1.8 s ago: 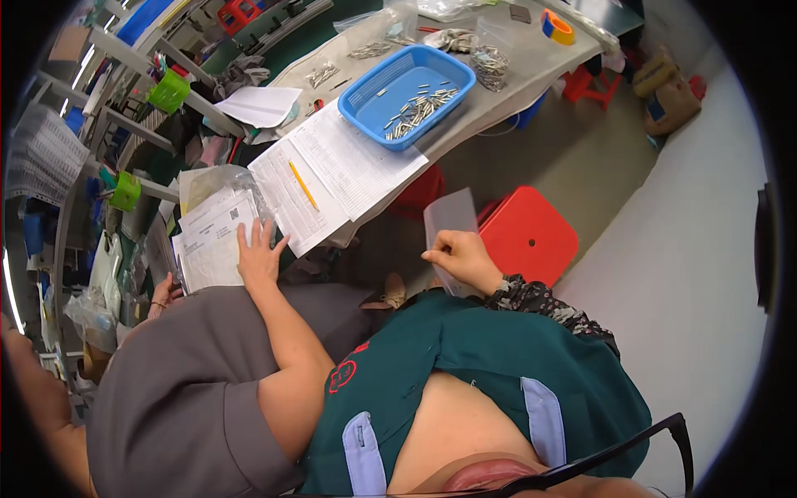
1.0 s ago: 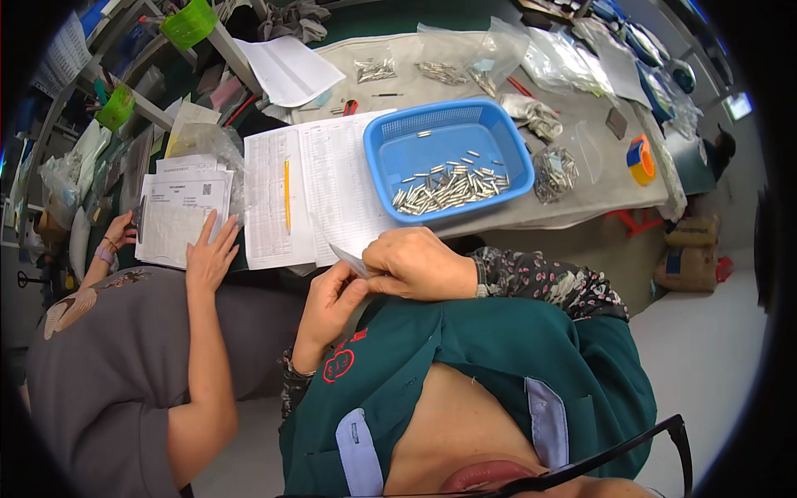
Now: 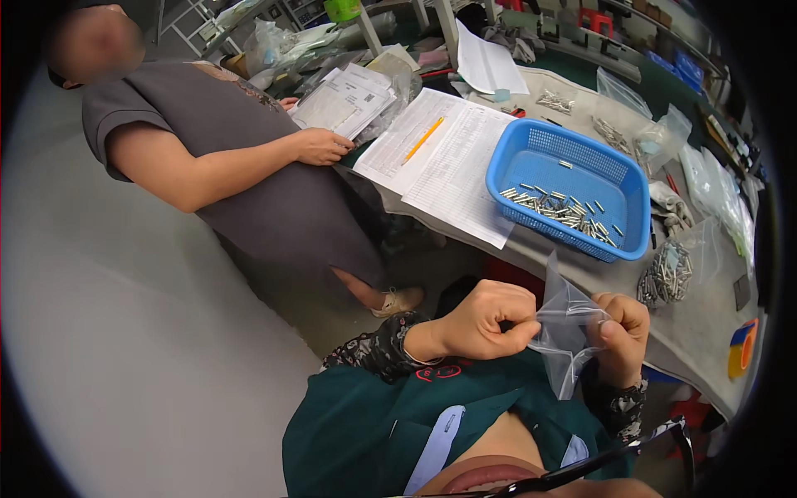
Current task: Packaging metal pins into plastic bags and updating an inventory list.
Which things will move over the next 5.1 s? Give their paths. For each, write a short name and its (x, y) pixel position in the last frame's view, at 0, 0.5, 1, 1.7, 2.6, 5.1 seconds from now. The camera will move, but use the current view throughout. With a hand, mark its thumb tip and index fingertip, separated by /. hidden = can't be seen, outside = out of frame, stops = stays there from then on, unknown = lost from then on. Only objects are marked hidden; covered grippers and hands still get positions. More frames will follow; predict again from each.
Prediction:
clear zip bag: (567, 326) (551, 269) (442, 100) (554, 149) (589, 173) (568, 174)
blue plastic basket: (568, 189) (568, 189) (571, 192) (687, 193) (682, 167) hidden
batch of metal pins: (560, 213) (560, 213) (559, 218) (674, 195) (674, 179) (569, 164)
left hand: (530, 322)/(512, 328) (503, 257)/(496, 258) (395, 114)/(383, 113) (516, 129)/(511, 117) (583, 154)/(577, 152) (560, 145)/(558, 144)
right hand: (604, 324)/(609, 337) (597, 289)/(607, 280) (638, 214)/(650, 209) unknown

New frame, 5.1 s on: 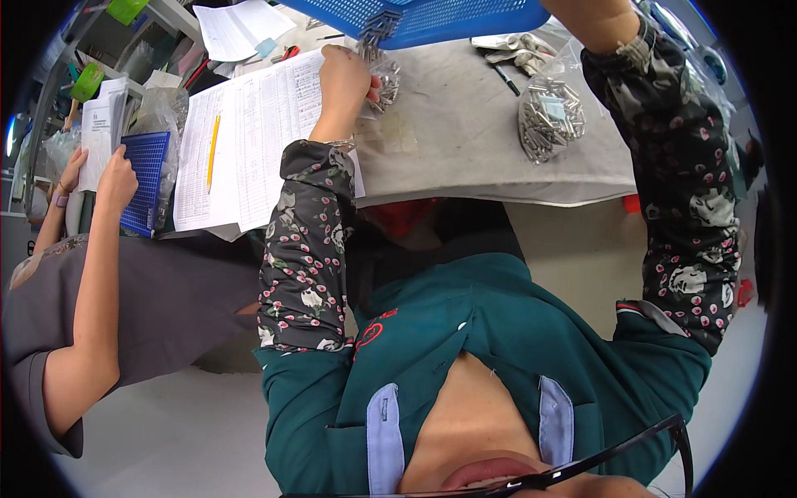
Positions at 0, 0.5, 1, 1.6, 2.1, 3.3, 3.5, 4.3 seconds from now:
clear zip bag: (380, 77) (383, 68) (391, 35) (442, 95) (440, 87) (452, 69) (457, 113) (455, 107)
blue plastic basket: hidden hidden (624, 104) (639, 90) stops
batch of metal pins: (380, 68) (386, 78) (394, 64) (442, 120) (446, 113) (456, 84) (458, 121) (460, 131)
left hand: (353, 54)/(353, 55) (353, 54)/(350, 54) outside (394, 33)/(389, 41) (399, 78)/(387, 64) (402, 50)/(410, 74) (414, 98)/(419, 124) (409, 81)/(400, 92)

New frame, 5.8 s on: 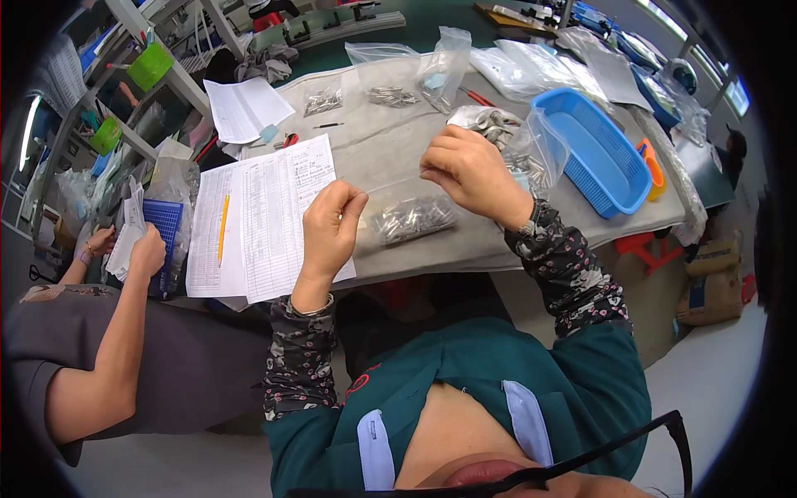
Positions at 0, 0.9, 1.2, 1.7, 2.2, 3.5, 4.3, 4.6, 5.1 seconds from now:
clear zip bag: (408, 203) (415, 200) (398, 216) (417, 203) (392, 188) stops
batch of metal pins: (413, 219) (418, 216) (402, 226) (418, 216) (401, 231) (395, 204) stops
full bag of pins with blue label: (532, 164) (532, 164) (532, 164) (532, 164) (532, 164) (528, 157) (532, 136) stops
black marker pen: (479, 157) (479, 157) (479, 157) (479, 157) (479, 157) (479, 157) (455, 156) (468, 236) (507, 207)
black marker cap: hidden hidden hidden hidden hidden (472, 149) (439, 138) (423, 232) (394, 284)
left hand: (364, 195)/(355, 203) (362, 198)/(354, 200) (374, 202)/(366, 201) (362, 200)/(355, 203) (327, 128)/(325, 137) (433, 237)/(418, 200) (426, 233)/(414, 196) (422, 239)/(414, 215) (413, 293)/(395, 294)
right hand: (429, 174)/(434, 168) (459, 160)/(465, 151) (394, 201)/(390, 184) (467, 161)/(476, 156) (440, 106)/(448, 101) (536, 113)/(536, 104) (469, 163)/(464, 142) (463, 223)/(445, 213) (512, 182)/(502, 208)

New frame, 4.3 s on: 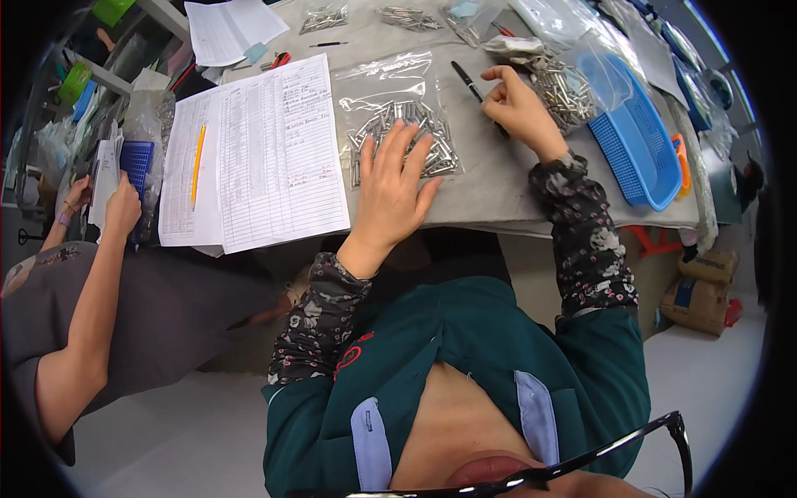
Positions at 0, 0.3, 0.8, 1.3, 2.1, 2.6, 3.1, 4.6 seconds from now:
black marker pen: (477, 96) (490, 200) (550, 183) (410, 92) (644, 310) (638, 422) (664, 284) hidden
black marker cap: (460, 72) (437, 187) (393, 246) (401, 160) (386, 158) (382, 155) (397, 162) (393, 162)
left hand: (433, 181)/(425, 137) (431, 191)/(426, 163) (416, 259)/(392, 255) (410, 168)/(391, 155) (397, 165)/(379, 156) (391, 160)/(376, 149) (398, 167)/(383, 159) (401, 173)/(384, 163)
right hand: (492, 107)/(489, 82) (490, 186)/(467, 166) (566, 151)/(545, 178) (390, 93)/(387, 86) (583, 402)/(608, 342) (647, 453)/(652, 411) (698, 293)/(631, 187) unknown

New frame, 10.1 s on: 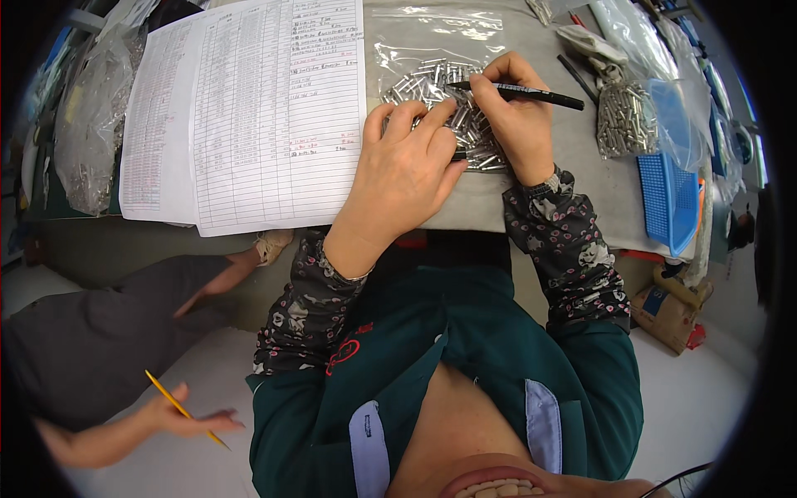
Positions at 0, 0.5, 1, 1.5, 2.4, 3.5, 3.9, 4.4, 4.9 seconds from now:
clear zip bag: (440, 87) (440, 87) (440, 87) (440, 87) (433, 73) (92, 149) (19, 323) hidden hidden
batch of metal pins: (446, 112) (446, 112) (446, 112) (446, 112) (435, 98) (164, 228) (59, 344) hidden hidden
black marker pen: (516, 93) (514, 92) (515, 91) (521, 92) outside hidden hidden hidden hidden
black marker cap: (458, 156) (456, 156) (454, 156) (452, 158) (360, 287) hidden hidden hidden hidden
left hand: (458, 166)/(442, 149) (455, 167)/(443, 147) (454, 167)/(441, 147) (453, 167)/(440, 148) (366, 267)/(346, 283) (363, 253)/(353, 250) (365, 320)/(355, 317) (381, 337)/(374, 335) (380, 321)/(371, 321)
right hand: (474, 78)/(482, 83) (470, 79)/(479, 84) (474, 79)/(483, 84) (480, 77)/(487, 81) outside unknown

